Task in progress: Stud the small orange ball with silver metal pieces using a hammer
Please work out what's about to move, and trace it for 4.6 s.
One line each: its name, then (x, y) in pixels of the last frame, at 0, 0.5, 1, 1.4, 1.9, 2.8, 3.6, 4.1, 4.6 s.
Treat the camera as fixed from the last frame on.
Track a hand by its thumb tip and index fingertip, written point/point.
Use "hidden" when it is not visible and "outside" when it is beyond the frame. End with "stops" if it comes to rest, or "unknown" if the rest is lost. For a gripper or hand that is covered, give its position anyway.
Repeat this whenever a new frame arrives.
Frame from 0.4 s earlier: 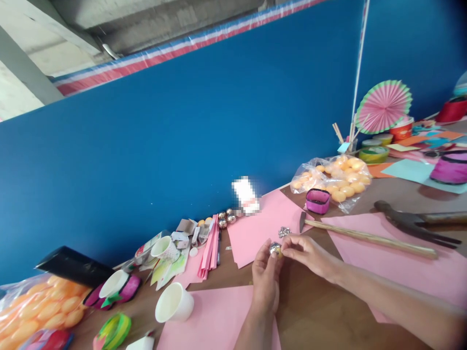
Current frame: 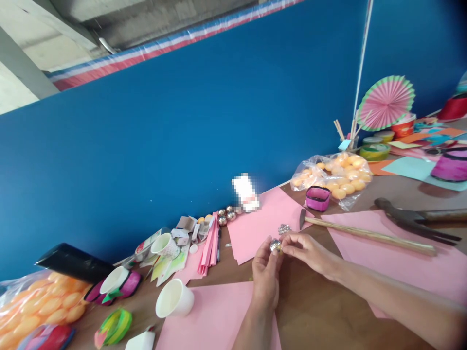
right hand: (283, 246)/(286, 252) (283, 247)/(289, 254) (283, 247)/(289, 254) (284, 249)/(289, 254) (285, 249)/(287, 251) (286, 248)/(288, 251) (284, 248)/(283, 245) (323, 233)/(315, 225) unknown

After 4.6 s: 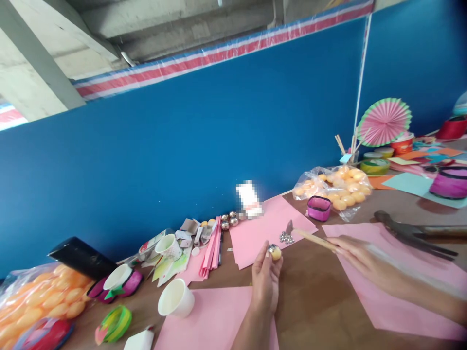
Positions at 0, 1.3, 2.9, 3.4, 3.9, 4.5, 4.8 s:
small hammer with light wooden handle: hidden (322, 262) (355, 245) (369, 243) stops

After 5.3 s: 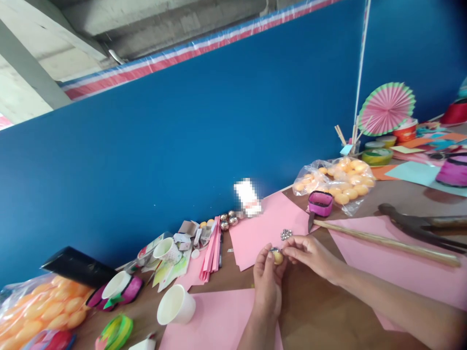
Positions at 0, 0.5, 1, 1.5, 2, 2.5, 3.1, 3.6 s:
left hand: (270, 253)/(271, 244) (272, 253)/(268, 240) (277, 255)/(270, 241) (277, 255)/(270, 241) (278, 256)/(271, 241) (281, 255)/(273, 240) (281, 257)/(274, 241) (278, 255)/(276, 242)
right hand: (285, 248)/(288, 254) (286, 252)/(287, 255) (285, 254)/(286, 257) (286, 252)/(287, 257) (285, 252)/(289, 259) (287, 253)/(289, 257) (287, 254)/(282, 246) (286, 250)/(283, 247)

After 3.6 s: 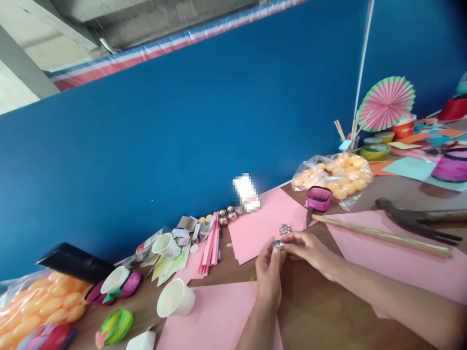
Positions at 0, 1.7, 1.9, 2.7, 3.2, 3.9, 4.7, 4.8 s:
small hammer with light wooden handle: (373, 232) hidden hidden (327, 258) (331, 255) (328, 262) (331, 259) (330, 262)
left hand: (277, 249)/(275, 236) (266, 249)/(265, 242) (266, 249)/(265, 242) (267, 249)/(265, 241) (268, 248)/(265, 241) (265, 248)/(265, 242) (265, 249)/(263, 238) (265, 249)/(262, 237)

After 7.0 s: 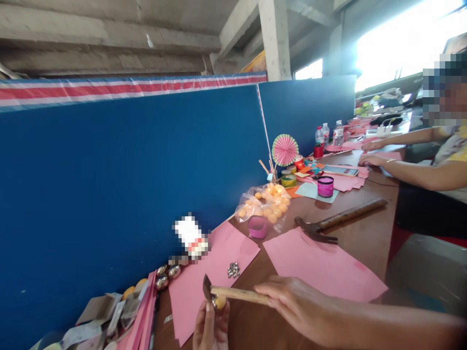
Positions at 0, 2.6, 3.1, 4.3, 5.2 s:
small hammer with light wooden handle: (259, 298) (291, 255) stops
right hand: (275, 301)/(257, 298) (276, 255)/(259, 247) (241, 269)/(241, 275) (240, 266)/(237, 270) (227, 289)/(230, 293)

